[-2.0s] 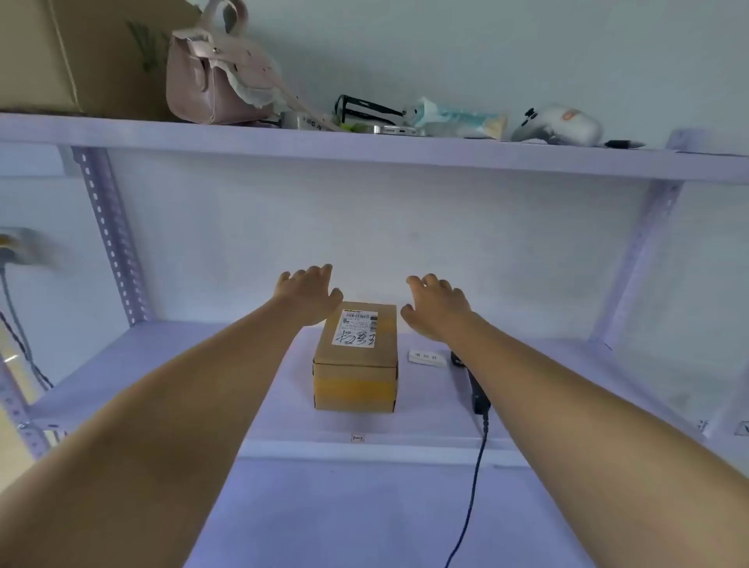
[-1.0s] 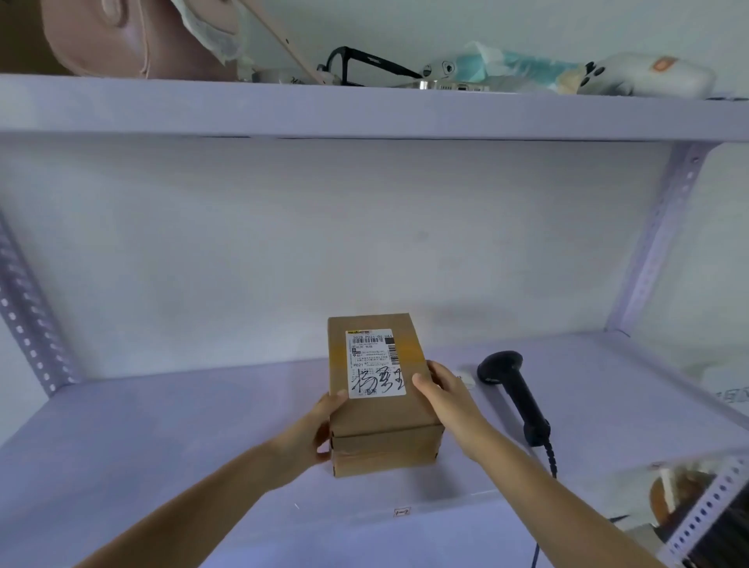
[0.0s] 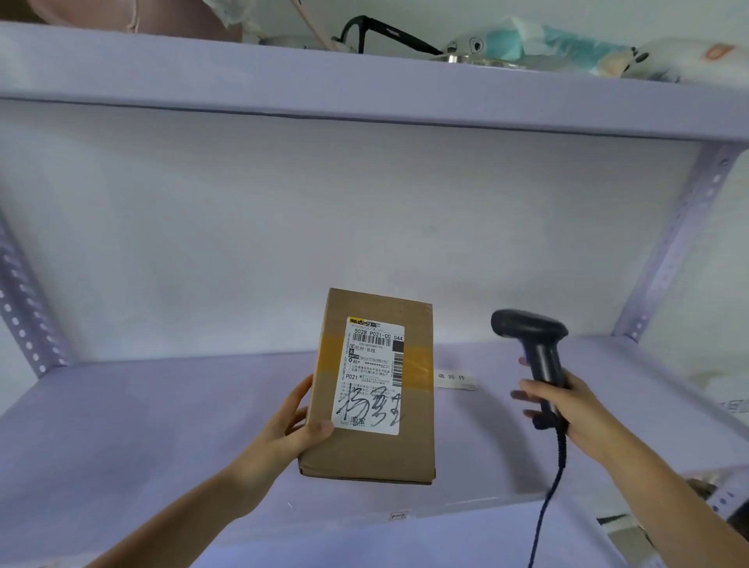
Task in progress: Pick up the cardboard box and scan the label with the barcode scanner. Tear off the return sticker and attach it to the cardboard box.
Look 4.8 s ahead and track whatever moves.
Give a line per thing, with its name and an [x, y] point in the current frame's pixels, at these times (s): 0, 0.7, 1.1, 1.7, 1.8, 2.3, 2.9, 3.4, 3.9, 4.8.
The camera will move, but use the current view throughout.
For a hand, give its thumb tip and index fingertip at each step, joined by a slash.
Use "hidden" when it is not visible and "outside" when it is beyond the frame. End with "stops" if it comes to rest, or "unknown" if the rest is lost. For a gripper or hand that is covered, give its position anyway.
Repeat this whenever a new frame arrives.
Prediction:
brown cardboard box with shipping label: [371, 385] [382, 385] [383, 385] [360, 388] [362, 391] [381, 405] [384, 400] [383, 400] [384, 398] [373, 388]
black corded barcode scanner: [540, 355] [490, 395] [484, 390] [545, 364] [542, 376] [551, 394] [541, 388] stops
white return sticker with black characters: [453, 378] [453, 378] [453, 378] [453, 378] [453, 378] [453, 378] [438, 372] [438, 374] [441, 377] [400, 380]
left hand: [335, 424]/[325, 371] [347, 421]/[340, 361] [347, 420]/[338, 360] [327, 402]/[335, 385] [328, 401]/[337, 392] [345, 403]/[350, 404] [349, 403]/[349, 403] [350, 401]/[350, 402] [349, 399]/[349, 400] [388, 403]/[385, 426]
right hand: [520, 385]/[516, 366] [517, 428]/[500, 416] [515, 423]/[502, 418] [538, 390]/[542, 373] [534, 396]/[539, 386] [532, 397]/[549, 406] [457, 377]/[451, 381] [458, 375]/[452, 383] [456, 376]/[454, 384] [399, 398]/[399, 394]

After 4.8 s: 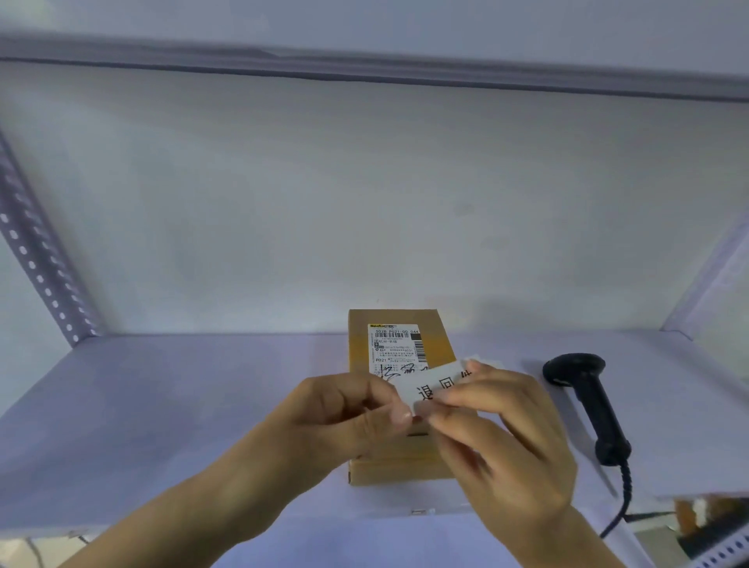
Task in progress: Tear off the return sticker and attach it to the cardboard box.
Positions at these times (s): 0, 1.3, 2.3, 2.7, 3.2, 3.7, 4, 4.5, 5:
white return sticker with black characters: [433, 385] [394, 402] [450, 349] [429, 363] [426, 365] [435, 350] [417, 339] [402, 304] [391, 308]
left hand: [417, 413]/[414, 439] [400, 414]/[399, 420] [270, 420]/[268, 431] [243, 410]/[248, 418] [402, 359]/[433, 366] [407, 351]/[425, 370] [390, 343]/[396, 357] [379, 305]/[373, 315] [372, 308]/[364, 317]
right hand: [428, 401]/[429, 398] [402, 418]/[397, 410] [487, 346]/[478, 357] [464, 358]/[455, 368] [429, 366]/[429, 381] [419, 360]/[424, 377] [437, 349]/[434, 332] [427, 299]/[430, 318] [411, 303]/[419, 318]

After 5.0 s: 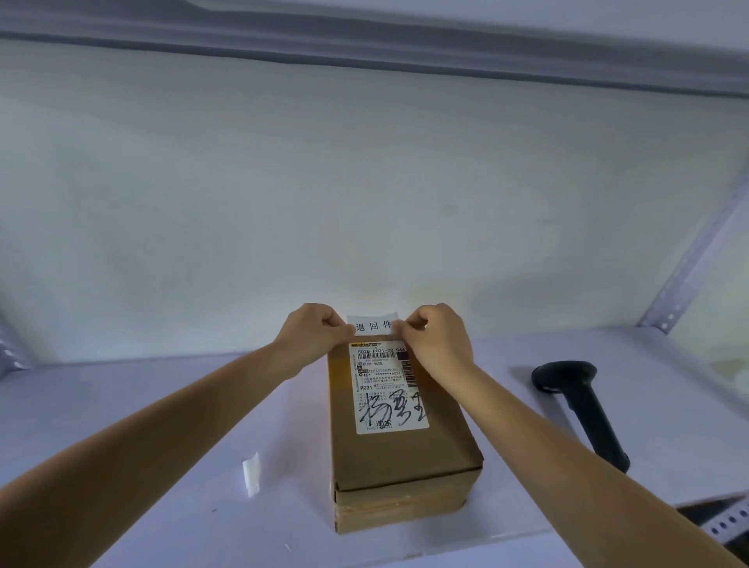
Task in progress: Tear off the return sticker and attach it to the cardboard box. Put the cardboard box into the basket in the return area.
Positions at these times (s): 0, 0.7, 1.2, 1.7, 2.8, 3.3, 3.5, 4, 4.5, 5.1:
brown cardboard box with shipping label: [399, 427] [399, 427] [399, 427] [399, 427] [519, 379] outside hidden hidden hidden outside
white return sticker with black characters: [373, 324] [374, 329] [369, 331] [375, 331] [518, 270] outside hidden hidden hidden outside
left hand: [352, 325]/[343, 337] [358, 328]/[345, 338] [351, 328]/[362, 315] [330, 366]/[324, 339] [459, 411]/[440, 334] outside outside unknown
right hand: [395, 317]/[404, 333] [399, 321]/[405, 334] [390, 332]/[376, 312] [443, 345]/[430, 331] [570, 396]/[571, 371] outside unknown

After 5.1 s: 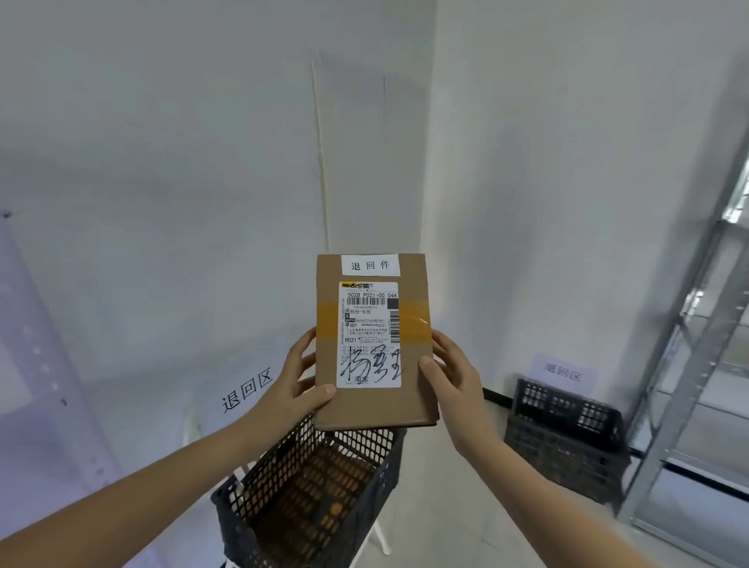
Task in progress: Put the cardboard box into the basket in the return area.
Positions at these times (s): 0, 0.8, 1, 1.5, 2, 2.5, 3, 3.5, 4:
brown cardboard box with shipping label: [374, 341] [348, 341] [331, 359] [318, 401] [319, 453] [331, 465] [323, 475] [318, 476] [324, 455]
white return sticker with black characters: [370, 266] [325, 292] [306, 315] [294, 364] [298, 421] [306, 435] [297, 451] [295, 456] [306, 438]
left hand: [340, 379]/[319, 324] [335, 382]/[306, 352] [324, 398]/[297, 369] [315, 430]/[285, 413] [316, 480]/[285, 466] [324, 488]/[297, 482] [316, 502]/[295, 499] [314, 505]/[294, 503] [312, 443]/[307, 443]
right hand: [423, 356]/[422, 329] [379, 339]/[373, 321] [358, 358]/[353, 341] [342, 398]/[335, 384] [338, 445]/[329, 433] [345, 450]/[339, 445] [336, 455]/[328, 461] [332, 458]/[324, 456] [314, 429]/[305, 422]

